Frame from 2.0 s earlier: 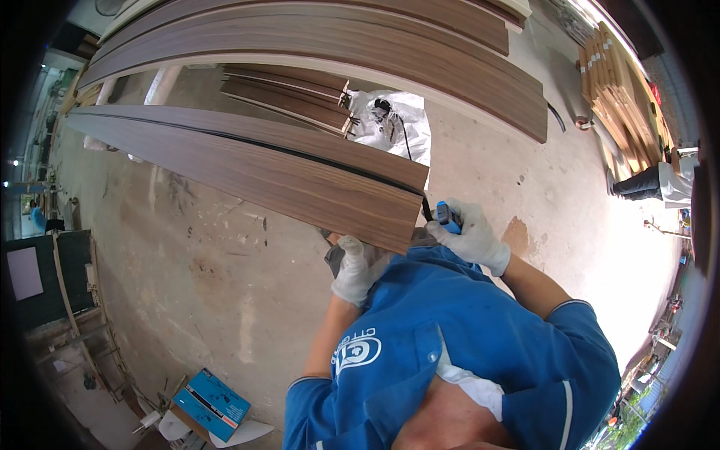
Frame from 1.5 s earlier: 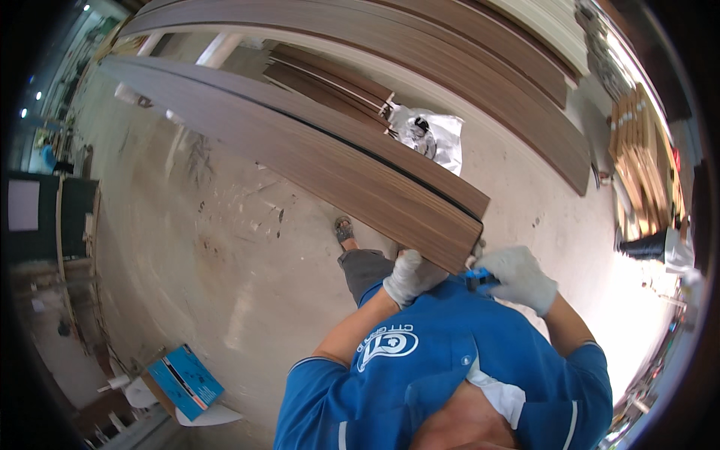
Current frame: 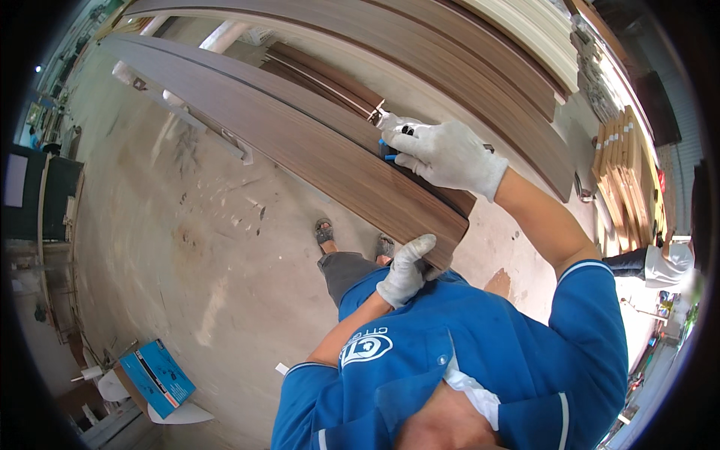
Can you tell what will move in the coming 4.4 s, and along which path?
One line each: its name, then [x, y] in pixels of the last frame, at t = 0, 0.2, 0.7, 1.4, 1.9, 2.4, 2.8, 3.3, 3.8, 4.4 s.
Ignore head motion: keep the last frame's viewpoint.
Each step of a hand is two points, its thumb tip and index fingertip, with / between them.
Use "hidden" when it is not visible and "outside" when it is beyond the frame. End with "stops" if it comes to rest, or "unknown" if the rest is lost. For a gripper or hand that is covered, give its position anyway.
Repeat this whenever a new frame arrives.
blue utility knife: [391, 148] [421, 170] [462, 202] [482, 218] [478, 208] [466, 241] [527, 227] [509, 262] [507, 283] [508, 250]
long brown wood-grain plank: [287, 133] [293, 136] [294, 141] [278, 150] [269, 144] [270, 143] [274, 137] [273, 122] stops
long black rubber strip: hidden hidden hidden [465, 172] [460, 178] [444, 183] [436, 198] [436, 198] [436, 198] [432, 225]
left hand: [427, 235]/[446, 240] [426, 235]/[445, 239] [426, 231]/[446, 234] [413, 305]/[422, 243] [425, 264]/[460, 212] [422, 265]/[456, 218] [476, 285]/[489, 209] [478, 262]/[491, 247] [466, 309]/[463, 290] [457, 256]/[455, 257]
right hand: [399, 160]/[388, 138] [429, 181]/[416, 158] [470, 217]/[462, 194] [463, 228]/[463, 218] [464, 230]/[464, 232] [452, 248]/[457, 227] [536, 216]/[520, 200] [522, 279]/[517, 251] [519, 305]/[510, 291] [516, 260]/[516, 245]

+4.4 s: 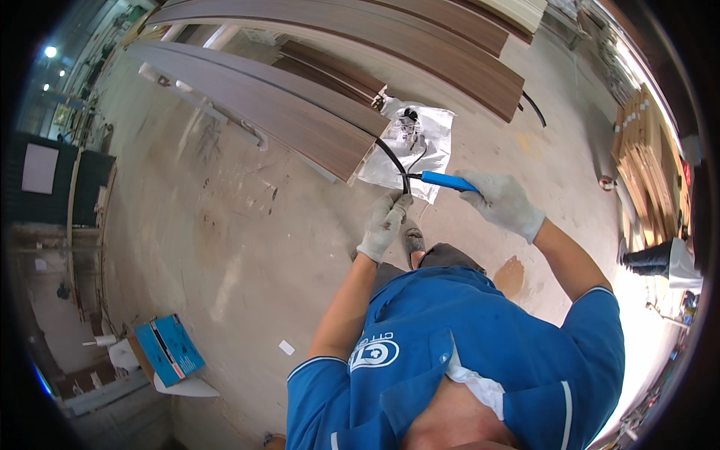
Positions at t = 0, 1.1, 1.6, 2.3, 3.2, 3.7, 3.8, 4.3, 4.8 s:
blue utility knife: [448, 181] [462, 168] [347, 116] [253, 54] [214, 60] [229, 48] [232, 47] [206, 35] [198, 35]
long brown wood-grain plank: [264, 103] [264, 103] [264, 103] [264, 103] [264, 103] [206, 64] [207, 65] [182, 61] [178, 55]
long black rubber strip: [406, 186] [390, 226] [344, 186] [262, 158] [170, 182] [213, 109] [218, 117] [198, 99] [195, 97]
left hand: [406, 199]/[409, 203] [342, 198]/[336, 197] [318, 159]/[313, 157] [148, 114]/[176, 117] [73, 166]/[78, 164] [146, 88]/[160, 83] [152, 81]/[165, 77] [151, 66]/[159, 63] [150, 60]/[159, 56]
right hand: [461, 195]/[457, 176] [454, 178]/[460, 172] [352, 131]/[368, 129] [235, 83]/[243, 81] [197, 84]/[214, 80] [226, 56]/[233, 48] [227, 56]/[236, 49] [200, 44]/[208, 39] [191, 45]/[201, 40]

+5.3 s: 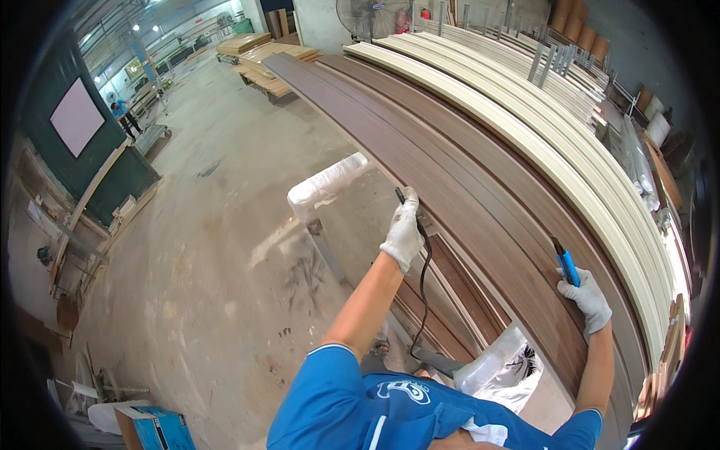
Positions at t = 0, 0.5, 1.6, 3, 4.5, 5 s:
blue utility knife: [567, 264] [578, 259] [638, 215] [486, 373] [596, 258] [621, 248]
long brown wood-grain plank: [467, 214] [486, 208] [499, 218] [534, 251] stops
long brown wood-grain plank: [512, 171] [512, 171] [512, 171] [512, 171] [544, 223] [547, 201]
long black rubber strip: [424, 292] [433, 290] [436, 290] [459, 288] [517, 321] [517, 321]
left hand: [410, 188]/[423, 194] [445, 184]/[456, 197] [464, 198]/[462, 219] [481, 145]/[494, 180] [472, 132]/[458, 147] [474, 134]/[474, 148]
right hand: [559, 288]/[558, 274] [572, 279]/[575, 277] [627, 221]/[628, 218] [467, 389]/[459, 376] [592, 268]/[595, 272] [617, 264]/[621, 267]

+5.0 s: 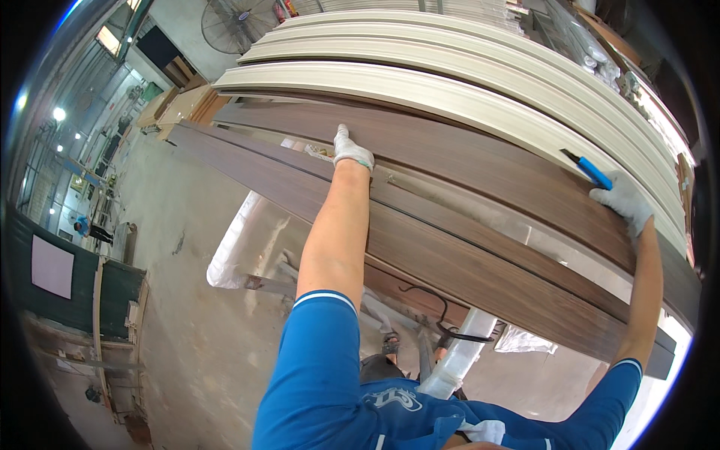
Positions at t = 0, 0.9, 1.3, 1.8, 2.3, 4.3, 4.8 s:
blue utility knife: [592, 171] [634, 206] [649, 287] [548, 367] [539, 362] [449, 412] [257, 369]
long brown wood-grain plank: [461, 157] [465, 164] [444, 215] [409, 351] [413, 352] [331, 217] [331, 217]
long black rubber strip: [444, 315] [444, 315] [444, 315] [444, 315] [444, 315] [444, 386] [264, 333]
left hand: [340, 121]/[354, 131] [365, 124]/[372, 128] [322, 212]/[325, 202] [273, 304]/[282, 293] [284, 309]/[298, 300] [425, 429]/[430, 414] [221, 346]/[219, 337]
right hand: [593, 196]/[601, 197] [638, 237]/[642, 233] [637, 314]/[644, 293] [534, 390]/[543, 373] [525, 379]/[537, 368] [441, 433]/[449, 407] [249, 375]/[248, 341]

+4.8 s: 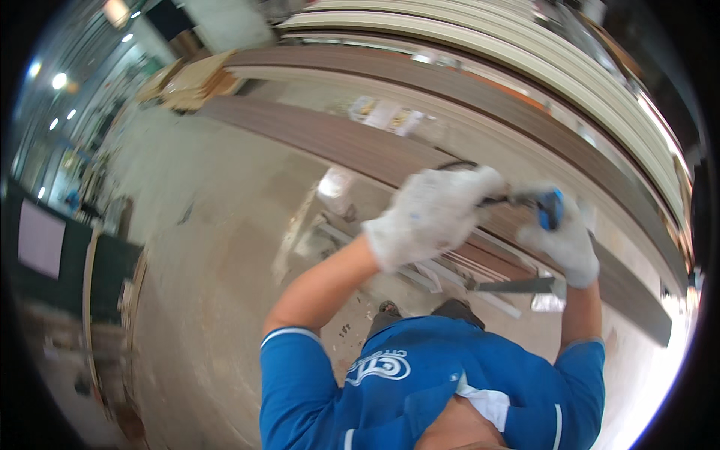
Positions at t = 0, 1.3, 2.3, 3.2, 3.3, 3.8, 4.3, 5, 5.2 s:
blue utility knife: [549, 209] [452, 138] [233, 90] [224, 97] [225, 96] [224, 95] [226, 96] [221, 95] [218, 95]
long brown wood-grain plank: [399, 163] [399, 163] [399, 163] [399, 163] [399, 163] [238, 117] [236, 115] [230, 114] [230, 113]
long black rubber strip: [501, 200] [264, 125] [228, 98] [228, 104] [223, 103] [227, 104] [228, 104] [235, 105] [237, 104]
left hand: [481, 210]/[491, 190] [187, 122]/[191, 120] [206, 100]/[208, 98] [213, 102]/[219, 101] [215, 103]/[223, 104] [216, 101]/[224, 101] stops
right hand: [520, 238]/[518, 193] [447, 153]/[448, 148] [229, 97]/[233, 95] [221, 102]/[224, 98] [222, 102]/[225, 99] [221, 101]/[224, 98] [223, 100]/[225, 98] [218, 99]/[223, 99] [217, 100]/[220, 100]

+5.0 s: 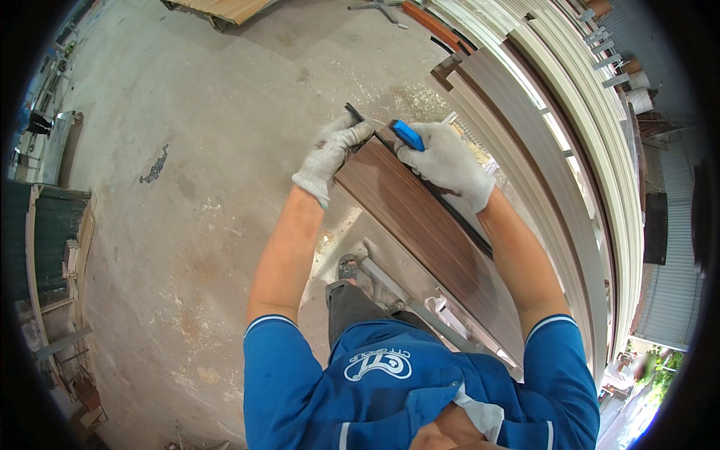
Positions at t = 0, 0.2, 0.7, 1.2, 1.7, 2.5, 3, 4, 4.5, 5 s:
blue utility knife: [407, 135] [385, 117] [391, 133] [463, 182] [405, 121] [467, 220] [551, 309] [586, 367] [589, 365] [585, 338]
long brown wood-grain plank: [444, 242] [443, 241] [444, 244] [456, 246] [456, 243] [453, 251] [458, 276] [490, 298] stops
long black rubber strip: [439, 198] [442, 198] [447, 204] [459, 217] [456, 215] [496, 260] [521, 302] [539, 328] [549, 335] [536, 328]
left hand: [371, 123]/[376, 122] [368, 121]/[376, 119] [364, 120]/[370, 119] [358, 120]/[363, 122] [342, 135]/[347, 133] [362, 159]/[328, 149] [416, 169]/[379, 143] [564, 361]/[560, 356] [565, 360]/[563, 358] [558, 368]/[559, 362]
right hand: [400, 150]/[401, 146] [383, 135]/[384, 133] [394, 144]/[395, 139] [449, 196]/[453, 182] [405, 135]/[407, 114] [476, 233]/[473, 210] [552, 315]/[557, 297] [584, 370]/[586, 361] [586, 369]/[590, 360] [585, 348]/[582, 336]

